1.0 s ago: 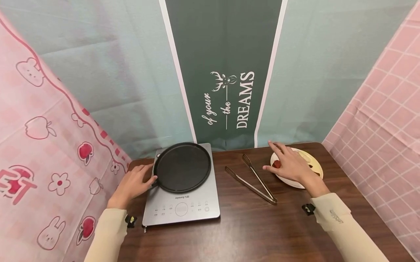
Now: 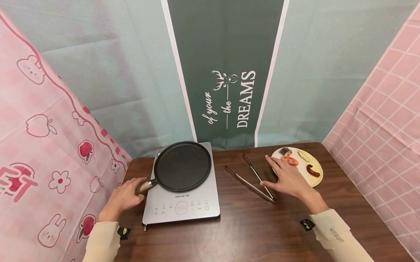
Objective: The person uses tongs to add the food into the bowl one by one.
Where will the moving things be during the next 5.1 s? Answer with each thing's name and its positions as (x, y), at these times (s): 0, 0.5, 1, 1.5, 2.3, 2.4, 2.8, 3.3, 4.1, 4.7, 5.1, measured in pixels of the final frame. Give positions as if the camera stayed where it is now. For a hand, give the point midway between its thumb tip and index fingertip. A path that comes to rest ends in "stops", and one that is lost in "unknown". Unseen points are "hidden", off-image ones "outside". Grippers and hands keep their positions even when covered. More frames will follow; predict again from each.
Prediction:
metal tongs: (253, 180) (253, 180) (253, 180) (253, 180) (253, 180) (253, 180) (253, 180) (253, 179) (255, 177) (260, 174) (265, 172)
right hand: (269, 171) (267, 178) (264, 182) (263, 185) (263, 184) (263, 185) (264, 186) (266, 187) (265, 182) (271, 183) (277, 181)

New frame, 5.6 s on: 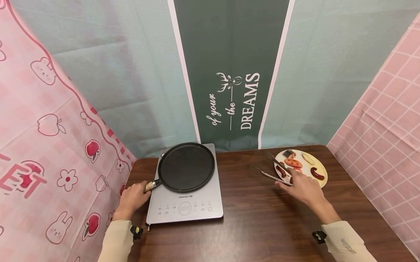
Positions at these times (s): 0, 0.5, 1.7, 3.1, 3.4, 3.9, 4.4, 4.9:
metal tongs: (278, 172) (286, 173) (296, 174) (299, 175) stops
right hand: (288, 178) (294, 177) (310, 182) (315, 182) stops

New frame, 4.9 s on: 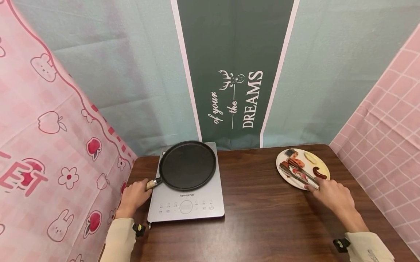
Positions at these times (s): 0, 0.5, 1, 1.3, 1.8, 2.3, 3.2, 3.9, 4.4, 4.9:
metal tongs: (302, 175) (303, 175) (303, 174) (303, 173) (304, 170) (303, 167) (300, 164) (296, 162) (291, 160) (284, 158)
red-brown chicken drumstick: (285, 165) (286, 164) (286, 163) (286, 162) (287, 158) (286, 156) (282, 153) (278, 150) (273, 148) (266, 146)
right hand: (317, 183) (318, 184) (318, 183) (318, 182) (318, 177) (318, 176) (314, 172) (311, 169) (305, 169) (298, 166)

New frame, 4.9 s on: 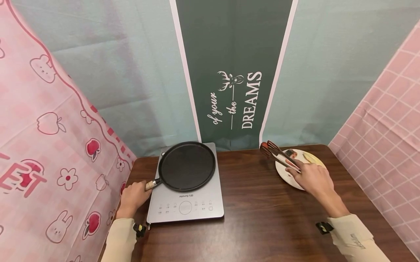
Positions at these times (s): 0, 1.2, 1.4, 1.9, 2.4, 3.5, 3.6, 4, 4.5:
metal tongs: (283, 158) (273, 154) (271, 154) (264, 152) (256, 150) (242, 149) (241, 148) (237, 149) (232, 150)
red-brown chicken drumstick: (265, 146) (255, 143) (253, 143) (246, 142) (238, 141) (224, 140) (222, 140) (217, 140) (212, 141)
right hand: (297, 167) (286, 162) (284, 160) (278, 160) (270, 158) (255, 156) (254, 156) (249, 156) (244, 156)

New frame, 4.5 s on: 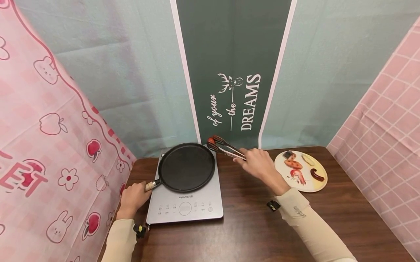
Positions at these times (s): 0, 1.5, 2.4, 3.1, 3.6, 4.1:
metal tongs: (231, 151) (217, 157) (216, 162) stops
red-brown chicken drumstick: (212, 142) (199, 150) (199, 156) (198, 159) stops
right hand: (243, 157) (228, 163) (228, 169) (227, 171) stops

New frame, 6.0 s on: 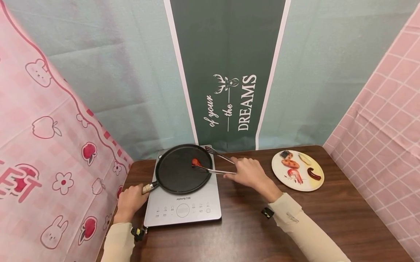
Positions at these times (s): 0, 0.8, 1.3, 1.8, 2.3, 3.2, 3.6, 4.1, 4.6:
metal tongs: (220, 164) (237, 162) (246, 162) (253, 160) (262, 160) (276, 160) (282, 160) (290, 161) (297, 161)
right hand: (232, 170) (247, 168) (259, 168) (265, 167) (274, 168) (286, 169) (291, 166) (300, 167) (307, 169)

